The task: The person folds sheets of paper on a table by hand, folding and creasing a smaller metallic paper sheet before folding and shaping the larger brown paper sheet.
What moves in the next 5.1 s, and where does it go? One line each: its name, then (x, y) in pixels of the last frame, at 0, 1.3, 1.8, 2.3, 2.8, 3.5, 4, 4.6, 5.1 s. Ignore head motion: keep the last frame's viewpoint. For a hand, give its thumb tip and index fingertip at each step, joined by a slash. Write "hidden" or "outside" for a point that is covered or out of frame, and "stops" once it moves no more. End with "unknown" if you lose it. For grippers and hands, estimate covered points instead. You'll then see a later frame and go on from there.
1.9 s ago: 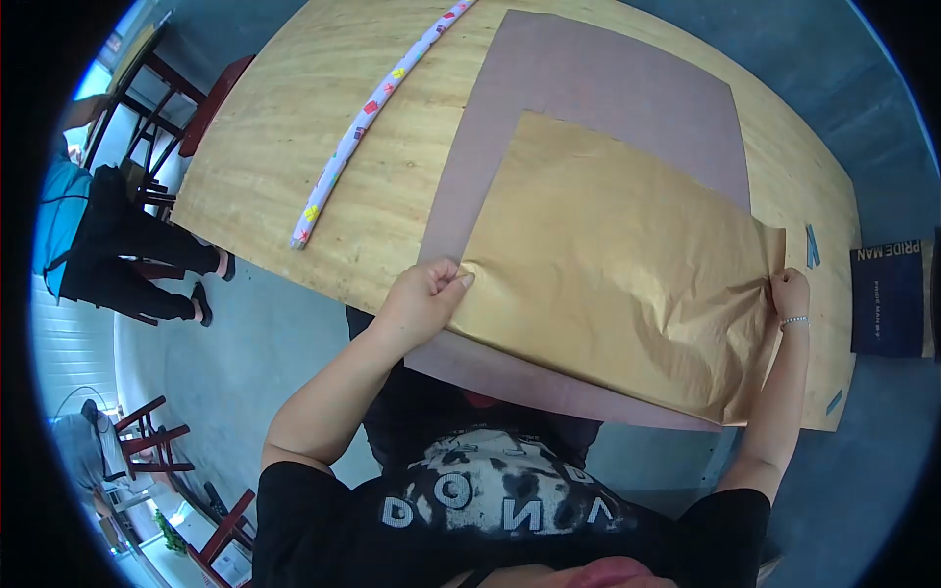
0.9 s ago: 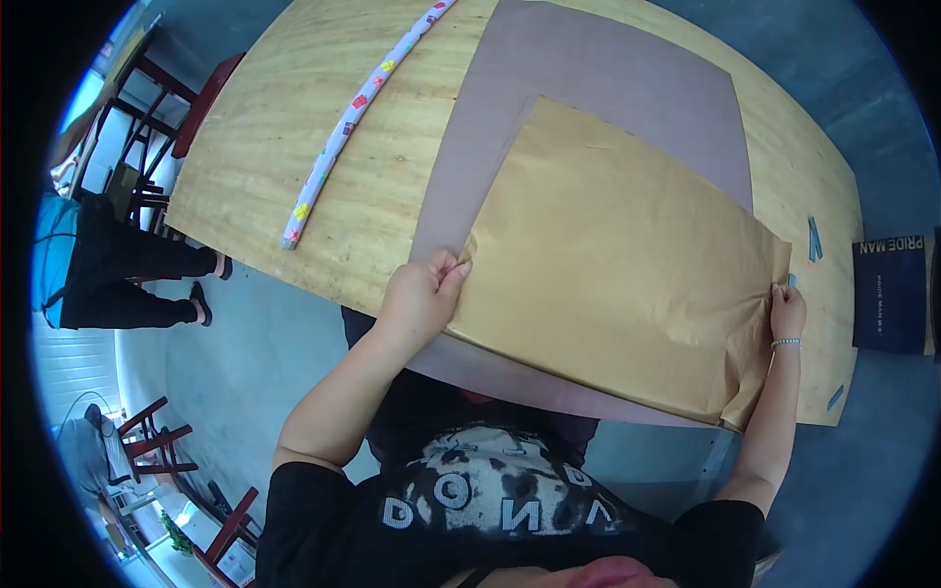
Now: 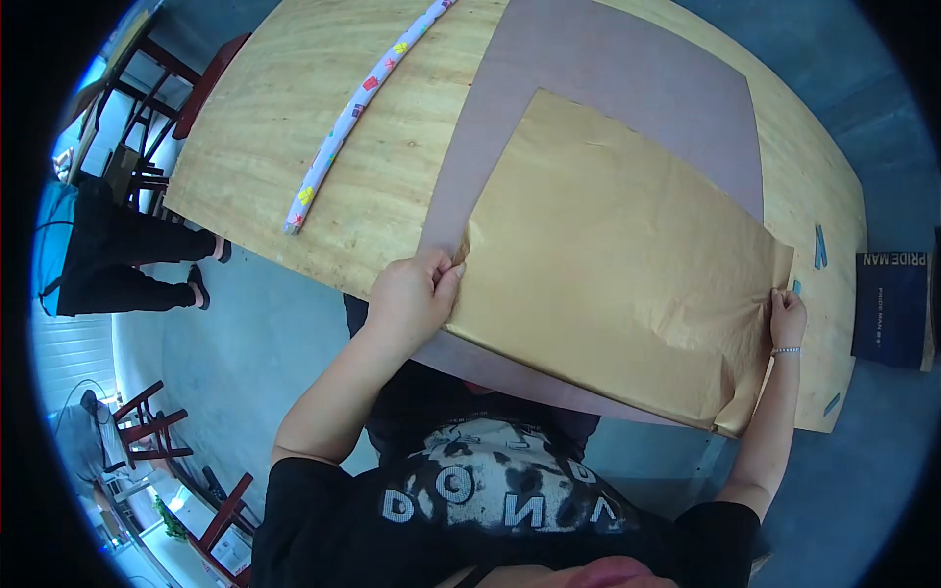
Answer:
gold metallic paper sheet: (620, 256) (657, 289) (649, 290) (675, 312) (663, 300) (639, 280) (634, 274) (648, 272) (620, 263)
left hand: (459, 268)/(442, 277) (559, 301)/(577, 236) unknown
right hand: (776, 290)/(777, 304) (788, 320)/(796, 319) (738, 441)/(737, 428) (742, 432)/(733, 445) (751, 436)/(760, 432) (696, 391)/(734, 367) (612, 222)/(634, 177) unknown

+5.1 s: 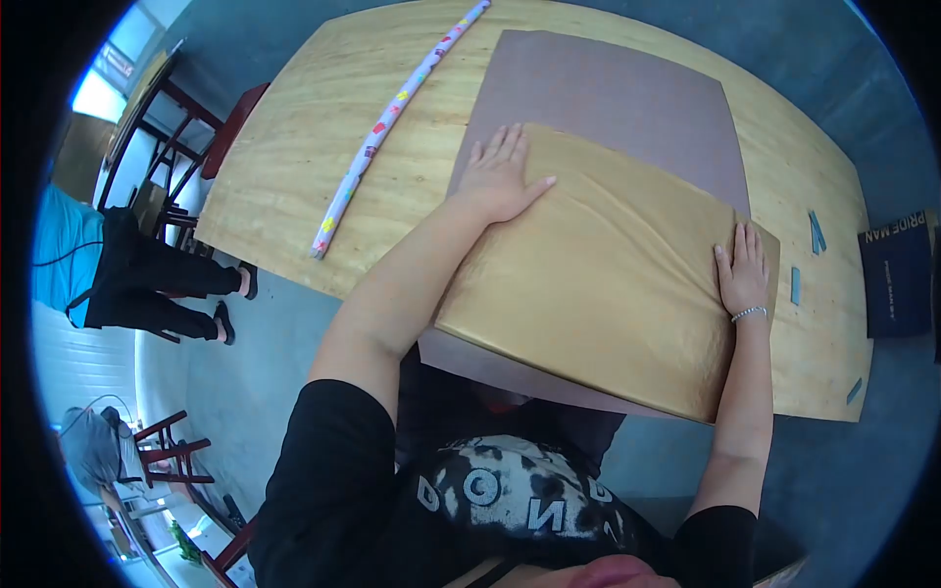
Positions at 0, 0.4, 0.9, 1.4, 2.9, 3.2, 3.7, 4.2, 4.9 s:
gold metallic paper sheet: (610, 268) (621, 266) (601, 270) (612, 280) (615, 267) (624, 270) (632, 273) (658, 214) (634, 59)
left hand: (552, 180)/(523, 133) (584, 252)/(576, 192) (577, 265)/(565, 201) (580, 252)/(568, 197) (598, 186)/(593, 155) (644, 167)/(635, 152) (659, 172)/(644, 166) (626, 31)/(614, 34) (400, 10)/(421, 10)

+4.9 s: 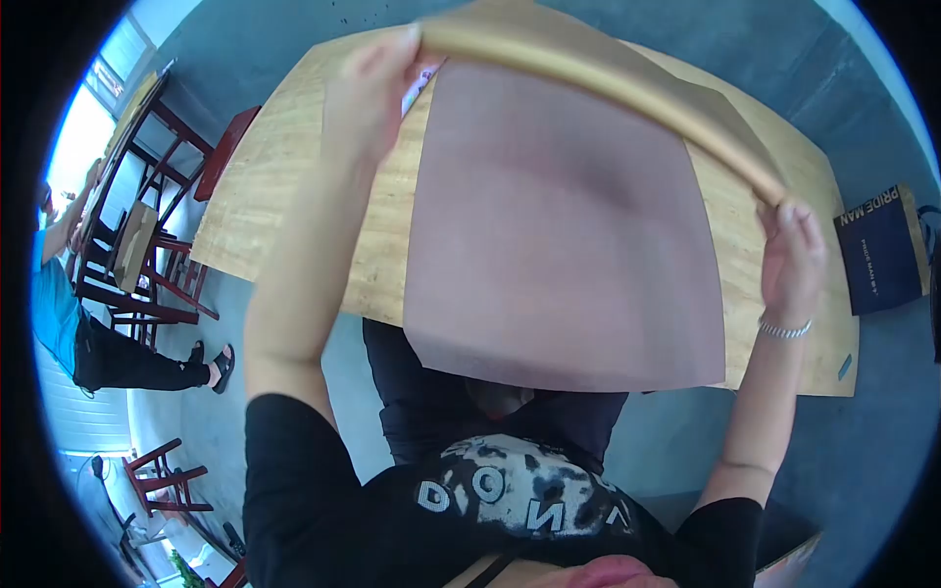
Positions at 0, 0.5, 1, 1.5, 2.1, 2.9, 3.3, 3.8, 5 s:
gold metallic paper sheet: (610, 76) (556, 238) (549, 241) stops
left hand: (412, 36)/(427, 36) (451, 288)/(449, 299) (443, 284)/(439, 294) (442, 288)/(432, 296) (442, 286)/(432, 295) (442, 287)/(430, 294) (523, 312)/(512, 272) (554, 327)/(533, 263) (480, 305)/(436, 254)
right hand: (785, 211)/(778, 205) (685, 325)/(682, 324) (685, 310)/(679, 323) (679, 306)/(680, 319) (672, 304)/(679, 318) (669, 302)/(678, 315) (668, 301)/(676, 315) (668, 301)/(676, 315) (677, 316)/(675, 323)

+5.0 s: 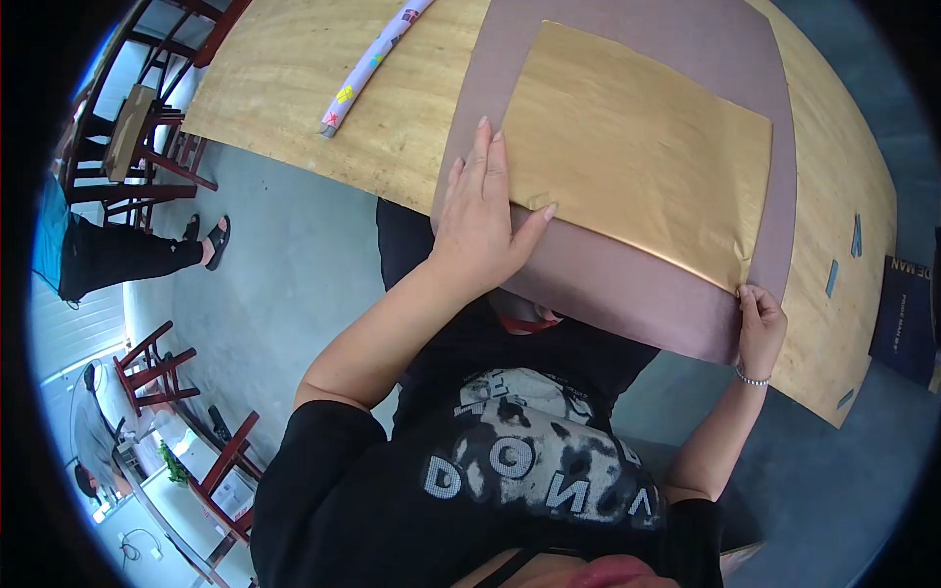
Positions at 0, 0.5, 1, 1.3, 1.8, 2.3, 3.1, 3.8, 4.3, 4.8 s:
gold metallic paper sheet: (640, 151) (634, 151) (647, 160) (660, 157) (668, 159) (647, 157) (659, 160) (660, 163) stops
left hand: (543, 211)/(497, 132) (618, 233)/(605, 150) (613, 227)/(619, 153) stops
right hand: (745, 289)/(739, 294) (744, 284)/(741, 290) (741, 285)/(742, 294) (748, 260)/(756, 283) (772, 170)/(769, 190) (767, 170)/(765, 186) (771, 154)/(767, 164) (771, 160)/(767, 166) (765, 154)/(766, 165) (763, 150)/(769, 171)

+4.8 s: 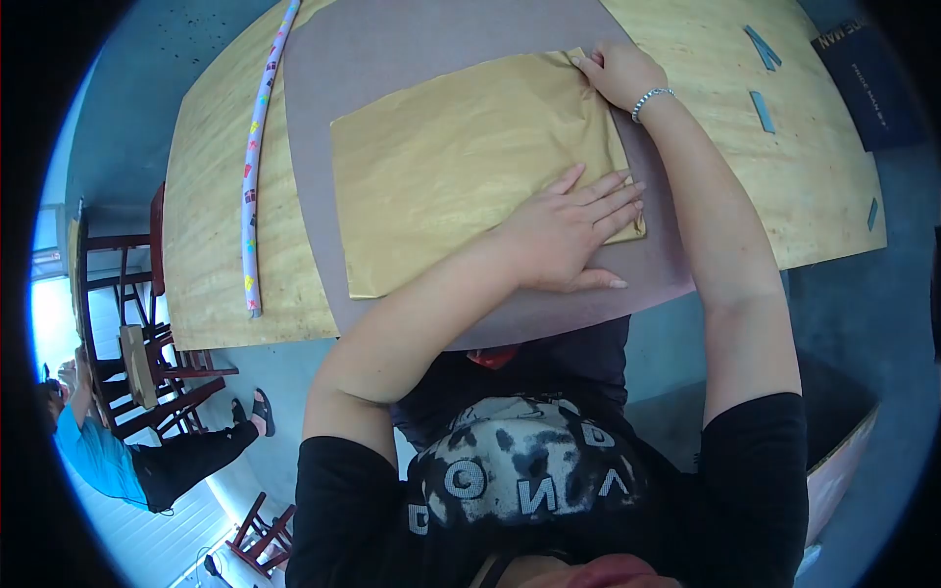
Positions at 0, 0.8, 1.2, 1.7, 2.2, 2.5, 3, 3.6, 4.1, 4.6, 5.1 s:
gold metallic paper sheet: (478, 166) (460, 172) (462, 167) (442, 169) (409, 203) (439, 191) (442, 181) (468, 171) (465, 170) (481, 173) (483, 172)
left hand: (616, 282)/(637, 203) (608, 293)/(639, 235) (610, 296)/(642, 236) (606, 290)/(618, 209) (425, 282)/(364, 234) (434, 259)/(367, 214) (416, 155)/(361, 126) (420, 127)/(376, 96) (422, 126)/(378, 93) unknown
right hand: (573, 58)/(601, 69) (561, 153)/(564, 97) (553, 65)/(568, 27) (519, 125)/(507, 74) unknown

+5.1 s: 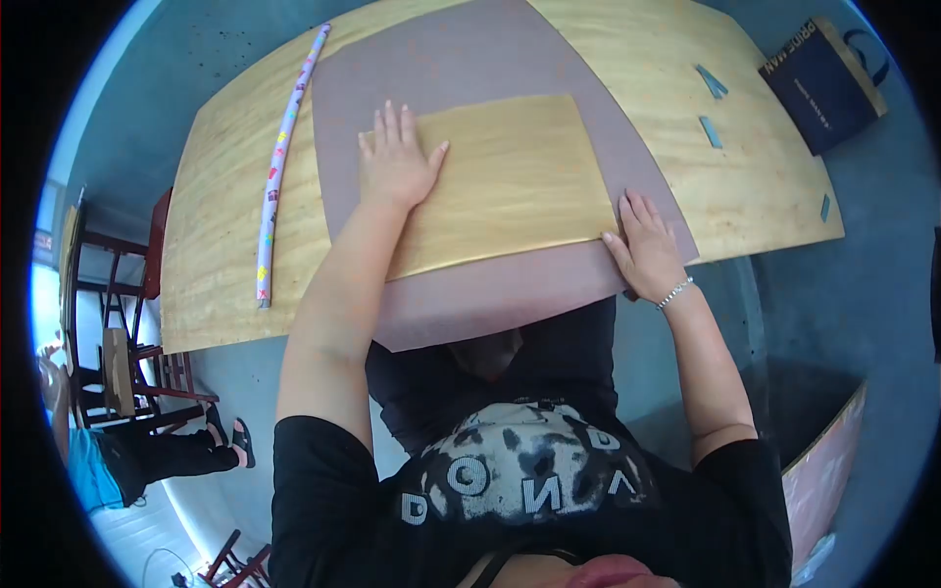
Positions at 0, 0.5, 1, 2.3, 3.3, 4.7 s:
gold metallic paper sheet: (490, 179) (464, 189) (473, 220) (459, 29) (467, 180) (475, 205)
left hand: (439, 144)/(401, 106) (541, 259)/(527, 205) (503, 295)/(513, 261) (301, 180)/(312, 183) (376, 170)/(367, 188) (392, 210)/(383, 196)
right hand: (607, 237)/(628, 200) (595, 196)/(606, 202) (619, 172)/(601, 187) (764, 48)/(731, 17) (600, 94)/(602, 100) (580, 203)/(570, 207)

